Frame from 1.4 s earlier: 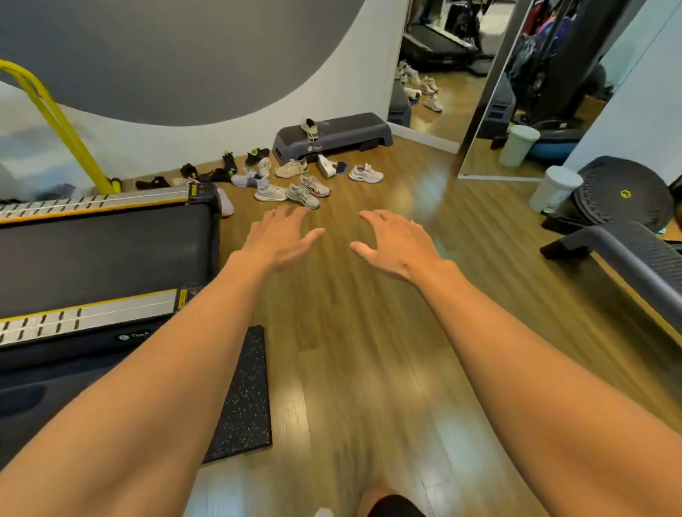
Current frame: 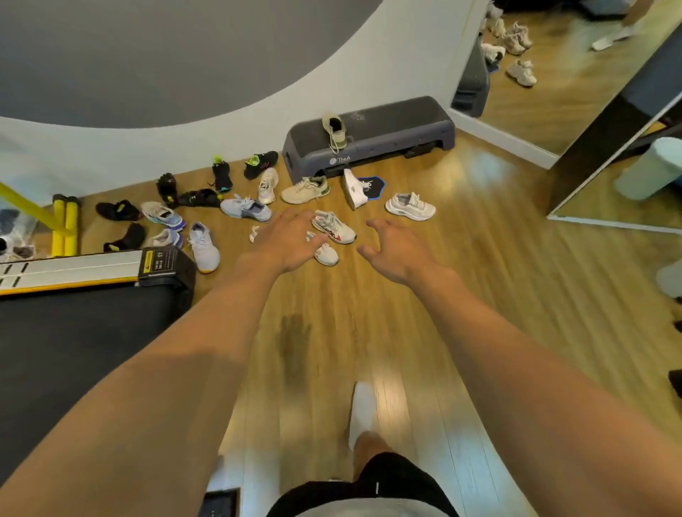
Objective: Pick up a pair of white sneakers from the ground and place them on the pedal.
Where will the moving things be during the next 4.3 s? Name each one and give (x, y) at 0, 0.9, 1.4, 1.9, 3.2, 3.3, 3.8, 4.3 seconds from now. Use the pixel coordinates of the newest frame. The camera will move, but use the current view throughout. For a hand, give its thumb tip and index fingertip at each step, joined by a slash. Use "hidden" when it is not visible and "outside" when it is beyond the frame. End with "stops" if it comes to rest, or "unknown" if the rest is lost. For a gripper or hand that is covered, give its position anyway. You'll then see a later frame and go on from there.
white sneaker with red logo: (334, 226) (334, 226) (334, 226) (329, 228) (354, 231) stops
white sneaker with red logo: (324, 253) (324, 253) (324, 253) (324, 253) (324, 253) (322, 250) (321, 245) (322, 230)
left hand: (325, 233)/(313, 211) (313, 155)/(306, 151) (318, 204)/(315, 199) (319, 222)/(319, 214) (335, 239)/(333, 236) (320, 249)/(322, 242) (317, 246)/(324, 235) (329, 221)/(315, 216)
right hand: (359, 244)/(368, 219) (332, 154)/(336, 152) (332, 204)/(335, 201) (325, 227)/(328, 212) (358, 231)/(359, 222) (359, 231)/(358, 223) (358, 227)/(355, 223) (348, 233)/(356, 218)

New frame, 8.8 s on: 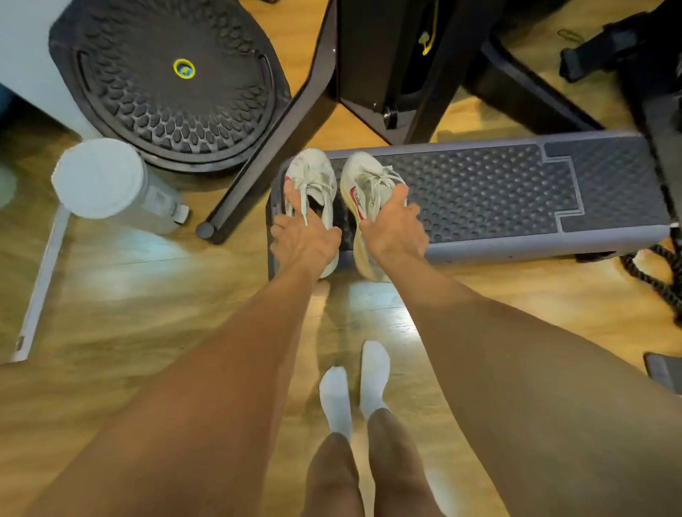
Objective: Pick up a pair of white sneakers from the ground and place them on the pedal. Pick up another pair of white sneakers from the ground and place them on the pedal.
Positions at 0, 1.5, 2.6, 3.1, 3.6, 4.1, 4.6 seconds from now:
white sneaker with red logo: (369, 211) (350, 197) (345, 198) (352, 227) (352, 227) hidden hidden
left hand: (334, 225)/(284, 181) (304, 227)/(295, 215) (303, 211)/(283, 202) (199, 134)/(179, 124) unknown
right hand: (364, 220)/(398, 197) (357, 222)/(360, 199) (344, 188)/(355, 167) (222, 125)/(244, 91) unknown

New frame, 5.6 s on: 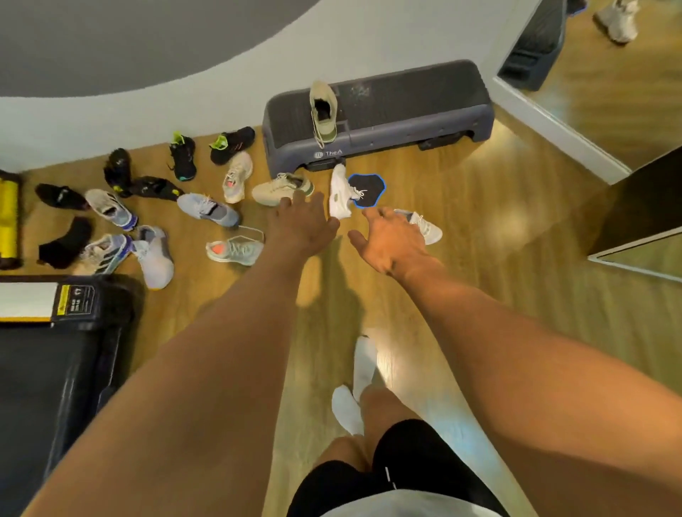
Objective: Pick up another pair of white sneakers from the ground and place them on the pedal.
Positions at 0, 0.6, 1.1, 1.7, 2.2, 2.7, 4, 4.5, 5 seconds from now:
chunky all-white sneaker: (341, 192) (341, 192) (341, 192) (340, 189) (338, 179) (351, 167) (374, 202) (383, 195) (375, 191)
chunky all-white sneaker: (423, 227) (423, 227) (423, 227) (423, 227) (423, 227) (423, 227) (410, 225) (433, 218) (405, 210)
left hand: (332, 215)/(317, 196) (343, 165)/(337, 153) (342, 196)/(339, 187) (343, 198)/(343, 178) (328, 176)/(333, 171) (337, 160)/(338, 149) (368, 187)/(367, 189) (371, 184)/(370, 187) (366, 183)/(369, 177)
right hand: (352, 229)/(367, 215) (347, 166)/(361, 166) (344, 193)/(356, 194) (346, 194)/(347, 196) (340, 165)/(343, 167) (326, 164)/(326, 158) (399, 226)/(402, 229) (421, 231)/(417, 228) (414, 219)/(416, 215)

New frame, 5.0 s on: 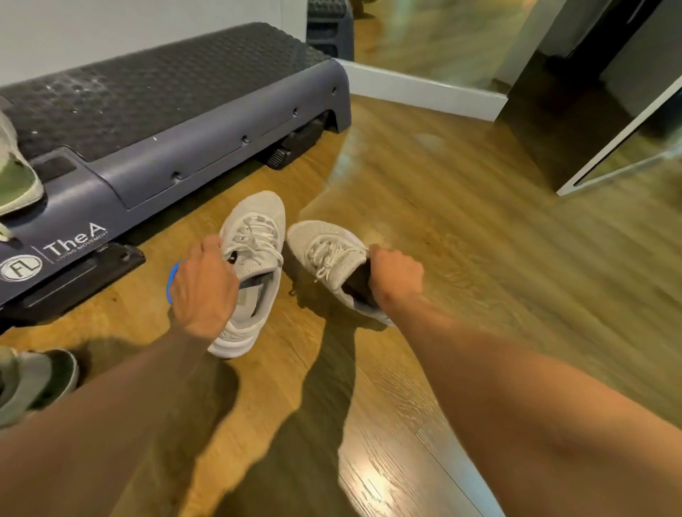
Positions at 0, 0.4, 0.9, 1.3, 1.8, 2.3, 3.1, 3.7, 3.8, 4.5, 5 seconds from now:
chunky all-white sneaker: (249, 272) (274, 301) (306, 309) (324, 296) hidden hidden hidden hidden hidden outside outside
chunky all-white sneaker: (341, 269) (364, 291) (363, 299) (387, 299) hidden hidden hidden hidden hidden outside outside
left hand: (219, 262)/(218, 245) (251, 278)/(251, 266) (294, 335)/(282, 317) (293, 306)/(286, 298) unknown
right hand: (379, 272)/(374, 261) (383, 290)/(385, 297) (377, 320)/(380, 310) (408, 316)/(411, 320) unknown

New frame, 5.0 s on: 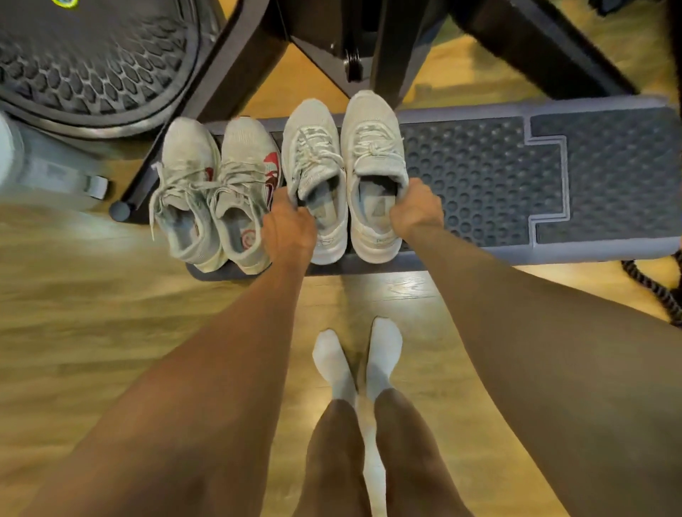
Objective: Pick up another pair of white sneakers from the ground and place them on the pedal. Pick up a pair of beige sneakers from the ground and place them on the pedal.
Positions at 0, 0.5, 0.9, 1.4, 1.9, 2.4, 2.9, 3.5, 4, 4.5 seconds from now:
chunky all-white sneaker: (317, 179) (313, 179) (314, 181) (316, 201) (316, 201) hidden hidden hidden hidden hidden
chunky all-white sneaker: (374, 177) (373, 182) (373, 184) (378, 205) (378, 205) hidden hidden hidden hidden hidden
left hand: (293, 208)/(288, 202) (298, 216)/(289, 201) (302, 220)/(288, 202) outside unknown

